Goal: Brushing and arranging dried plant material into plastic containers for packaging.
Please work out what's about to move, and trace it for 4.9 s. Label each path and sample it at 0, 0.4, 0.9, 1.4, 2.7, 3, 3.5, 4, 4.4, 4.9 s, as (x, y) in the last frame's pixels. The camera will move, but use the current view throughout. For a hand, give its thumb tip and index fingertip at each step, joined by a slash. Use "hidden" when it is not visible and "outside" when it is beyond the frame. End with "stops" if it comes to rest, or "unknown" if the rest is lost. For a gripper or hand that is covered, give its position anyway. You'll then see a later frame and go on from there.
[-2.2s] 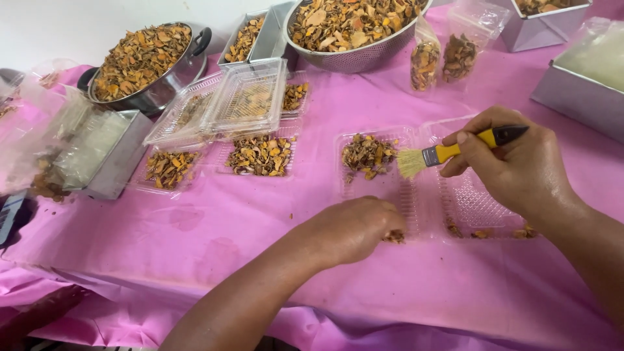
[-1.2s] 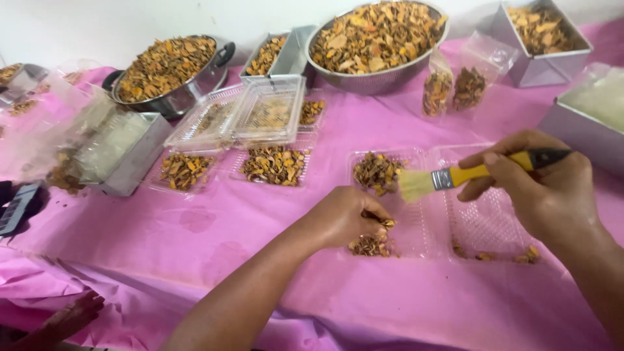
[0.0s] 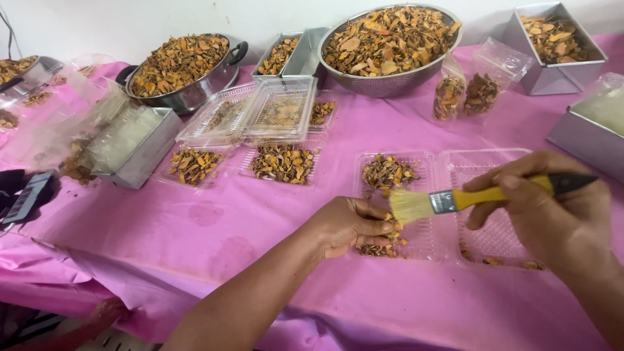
yellow-handled paintbrush: (487, 195) (467, 217) (496, 200) (524, 160) (480, 186) (479, 187) stops
pinch of dried plant slices: (392, 226) (388, 213) (386, 211) (387, 163) hidden hidden hidden hidden hidden hidden
left hand: (390, 229)/(394, 219) (384, 217)/(387, 211) (381, 212)/(381, 204) (391, 166)/(392, 156) (376, 245)/(399, 253) (353, 226)/(378, 229) (360, 255)/(376, 262) (345, 247)/(366, 262) (364, 245)/(409, 245) (378, 254)/(408, 266)
right hand: (508, 184)/(498, 181) (471, 193)/(469, 211) (520, 181)/(507, 182) (542, 137)/(540, 153) (480, 173)/(479, 181) (478, 174)/(472, 183) (475, 174)/(474, 183) (474, 176)/(475, 183) (476, 177)/(478, 182) (472, 178)/(471, 186)

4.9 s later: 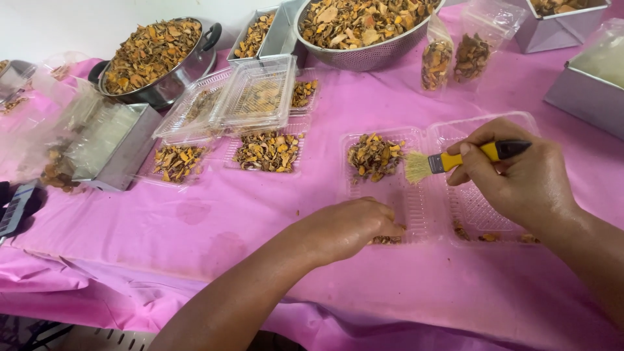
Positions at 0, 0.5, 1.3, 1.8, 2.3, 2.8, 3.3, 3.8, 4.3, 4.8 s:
yellow-handled paintbrush: (465, 158) (464, 159) (464, 178) (464, 181) (456, 174) (508, 124) (490, 136) (484, 142) stops
pinch of dried plant slices: hidden (393, 235) (378, 207) (377, 192) (376, 186) (392, 141) hidden hidden hidden hidden
left hand: (369, 234)/(401, 244) (359, 240)/(364, 245) (383, 209)/(387, 199) (373, 188)/(377, 181) (377, 180)/(378, 172) (391, 133)/(401, 128) (378, 163)/(390, 157) (384, 233)/(397, 232) (378, 235)/(397, 242) (342, 223)/(390, 220)
right hand: (460, 146)/(460, 154) (462, 149)/(460, 156) (468, 163)/(448, 171) (467, 166)/(448, 174) (468, 154)/(453, 166) (518, 101)/(521, 115) (495, 118)/(498, 127) (490, 126)/(491, 135) (488, 128)/(488, 137) (486, 129)/(488, 136)

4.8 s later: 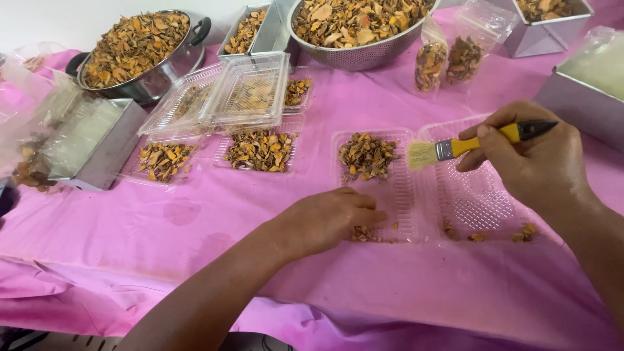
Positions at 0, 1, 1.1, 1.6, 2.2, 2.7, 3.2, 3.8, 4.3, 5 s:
yellow-handled paintbrush: (478, 143) (472, 145) (471, 146) (469, 147) (470, 146) (477, 152) (485, 136) (478, 140) (473, 146) (468, 162)
pinch of dried plant slices: hidden (365, 221) (366, 225) (365, 228) (367, 198) (369, 173) (370, 143) hidden hidden hidden
left hand: (337, 222)/(385, 219) (343, 229)/(383, 236) (334, 230)/(373, 235) (363, 238)/(371, 235) (338, 237)/(355, 247) (368, 185)/(371, 171) (372, 142)/(374, 133) (355, 151)/(381, 133) (382, 226)/(355, 221) (372, 185)/(382, 174)
right hand: (481, 129)/(484, 136) (478, 131)/(480, 139) (475, 133)/(476, 143) (473, 134)/(476, 142) (475, 135)/(465, 143) (496, 148)/(485, 146) (496, 118)/(504, 128) (486, 126)/(489, 132) (478, 133)/(482, 139) (476, 149)/(472, 156)

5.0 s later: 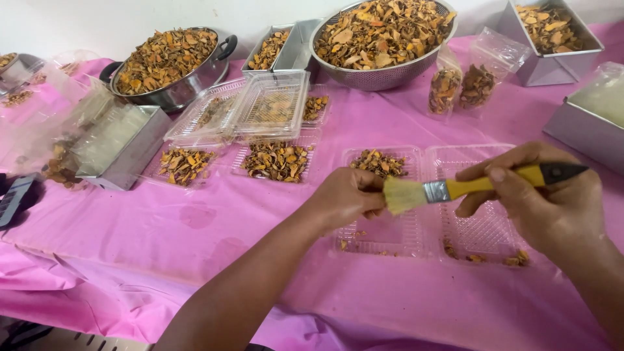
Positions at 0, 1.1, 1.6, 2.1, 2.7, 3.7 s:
yellow-handled paintbrush: (480, 186) (470, 178) (469, 181) (480, 179) (486, 167) (475, 182)
left hand: (384, 203)/(394, 193) (328, 257)/(346, 251) (333, 248)/(344, 252) (362, 212)/(364, 218) (382, 159)/(382, 163) (367, 254)/(350, 243)
right hand: (488, 174)/(484, 180) (474, 166)/(472, 174) (472, 169)/(468, 175) (492, 166)/(487, 171) (495, 152)/(500, 158) (478, 168)/(473, 177)

